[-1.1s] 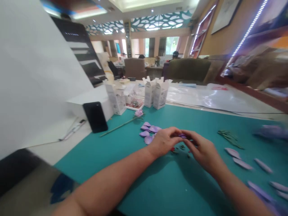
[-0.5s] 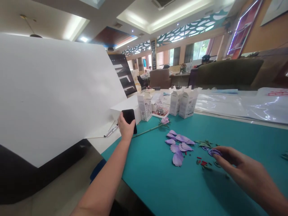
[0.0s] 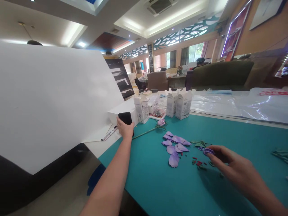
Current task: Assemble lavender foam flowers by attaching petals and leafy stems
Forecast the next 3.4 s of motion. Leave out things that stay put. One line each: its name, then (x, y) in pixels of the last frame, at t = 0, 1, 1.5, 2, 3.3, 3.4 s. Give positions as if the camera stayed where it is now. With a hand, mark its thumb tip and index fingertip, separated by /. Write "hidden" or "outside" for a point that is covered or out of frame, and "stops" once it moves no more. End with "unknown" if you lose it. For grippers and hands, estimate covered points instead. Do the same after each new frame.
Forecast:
purple wheel-shaped flower base: (208, 151) (207, 153) (207, 154) (206, 157) (203, 156) (203, 156)
left hand: (133, 122)/(117, 116) (128, 129)/(127, 126) (122, 123)/(126, 125) (119, 122)/(126, 124) (129, 127)/(126, 125) (128, 126)/(126, 125)
right hand: (208, 153)/(206, 150) (206, 156)/(204, 154) (206, 155)/(205, 155) (205, 158)/(203, 157) (202, 159)/(201, 158) (202, 159)/(201, 158)

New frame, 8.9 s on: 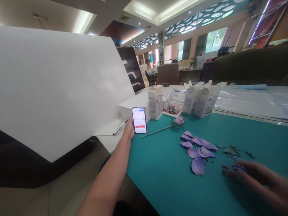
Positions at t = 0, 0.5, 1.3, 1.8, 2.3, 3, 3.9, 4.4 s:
purple wheel-shaped flower base: hidden hidden (235, 168) (243, 165) (249, 159) (241, 158) (240, 153) (230, 147)
left hand: (132, 115)/(136, 116) (133, 115)/(135, 117) (124, 115)/(126, 117) (202, 133)/(202, 137) (245, 155)/(249, 154) (245, 164)/(241, 159) (250, 159)/(240, 157) (236, 149)/(232, 144)

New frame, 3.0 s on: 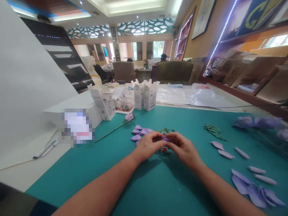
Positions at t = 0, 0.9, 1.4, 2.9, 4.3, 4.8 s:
purple wheel-shaped flower base: (165, 139) (164, 136) (159, 133) (157, 131) (157, 131) (161, 135)
rolled lavender bud petal: (242, 153) (242, 153) (242, 153) (242, 153) (242, 153) (214, 148)
left hand: (166, 143)/(165, 140) (168, 138)/(164, 138) (161, 133)/(161, 130) (161, 135)/(160, 127) (161, 132)/(159, 127) (165, 137)/(165, 131)
right hand: (164, 143)/(164, 139) (167, 140)/(165, 134) (178, 133)/(173, 132) (181, 133)/(176, 132) (250, 145)/(244, 143) (234, 146)/(228, 142)

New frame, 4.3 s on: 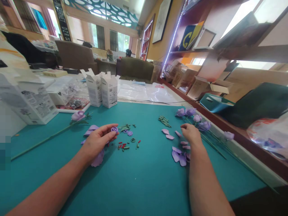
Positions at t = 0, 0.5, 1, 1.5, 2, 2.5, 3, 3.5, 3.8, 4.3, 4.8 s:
purple wheel-shaped flower base: (114, 130) (118, 133) (122, 141) (122, 141) (122, 142) (122, 142) (122, 142) (122, 143) (120, 142) (120, 137) (119, 137)
rolled lavender bud petal: (178, 134) (160, 135) (131, 138) (125, 141) (125, 142) (125, 143) (124, 142) (125, 144) (125, 142) (122, 132) (120, 132)
left hand: (117, 131)/(117, 126) (121, 135)/(122, 129) (124, 145)/(128, 136) (124, 145)/(129, 137) (124, 146)/(128, 138) (123, 146)/(127, 139) (124, 146)/(128, 139) (124, 146)/(128, 141) (124, 145)/(128, 141) (123, 143)/(125, 134) (122, 140)/(124, 134)
right hand: (182, 129)/(180, 128) (175, 132)/(172, 129) (131, 138)/(135, 137) (129, 143)/(128, 140) (128, 143)/(127, 141) (127, 144)/(126, 143) (127, 144)/(125, 142) (127, 146)/(125, 144) (125, 146)/(123, 141) (165, 128)/(164, 129) (172, 137)/(170, 138)

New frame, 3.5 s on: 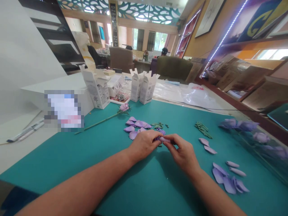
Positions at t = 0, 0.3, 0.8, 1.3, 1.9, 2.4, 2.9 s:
purple wheel-shaped flower base: (159, 138) (158, 137) (158, 132) stops
rolled lavender bud petal: (164, 140) (164, 139) (163, 129) stops
left hand: (161, 141)/(165, 138) (162, 140)/(165, 139) (162, 138)/(163, 131) (161, 136)/(162, 130) (164, 136)/(162, 129) stops
right hand: (165, 142)/(163, 140) (164, 142)/(162, 137) (207, 137)/(204, 137) (214, 150)/(211, 150) (226, 165)/(222, 163) (222, 167)/(216, 163) (215, 163)/(211, 160)

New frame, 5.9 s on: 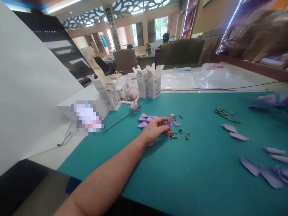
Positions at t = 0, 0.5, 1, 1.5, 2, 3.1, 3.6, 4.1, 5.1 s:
rolled lavender bud petal: (171, 119) (171, 119) (170, 117) (169, 117) (171, 118) (174, 123) (172, 122) (173, 123) (170, 117)
broad lavender petal: hidden hidden hidden (179, 124) (178, 122) (178, 126) hidden hidden (176, 119)
left hand: (171, 128)/(172, 121) (171, 128)/(172, 121) (173, 125)/(171, 119) (175, 125)/(170, 119) (176, 124)/(174, 118) (172, 127)/(175, 122) (172, 128)/(174, 120) (173, 129)/(174, 121) (176, 122)/(172, 117)

